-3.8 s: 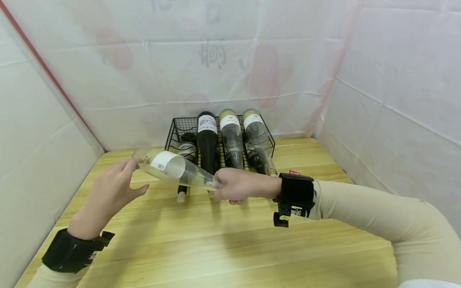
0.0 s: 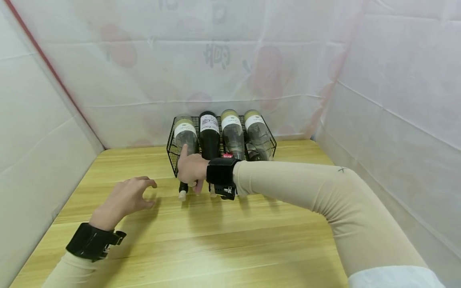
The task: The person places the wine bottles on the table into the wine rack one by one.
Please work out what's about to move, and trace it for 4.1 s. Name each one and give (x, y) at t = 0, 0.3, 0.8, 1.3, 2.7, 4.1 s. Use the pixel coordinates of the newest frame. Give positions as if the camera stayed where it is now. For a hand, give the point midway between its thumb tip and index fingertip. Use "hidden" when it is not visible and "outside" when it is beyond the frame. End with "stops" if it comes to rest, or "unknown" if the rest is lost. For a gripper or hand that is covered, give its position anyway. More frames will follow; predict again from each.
right hand: (183, 160) (180, 161) (177, 160) (176, 162) (174, 168) unknown

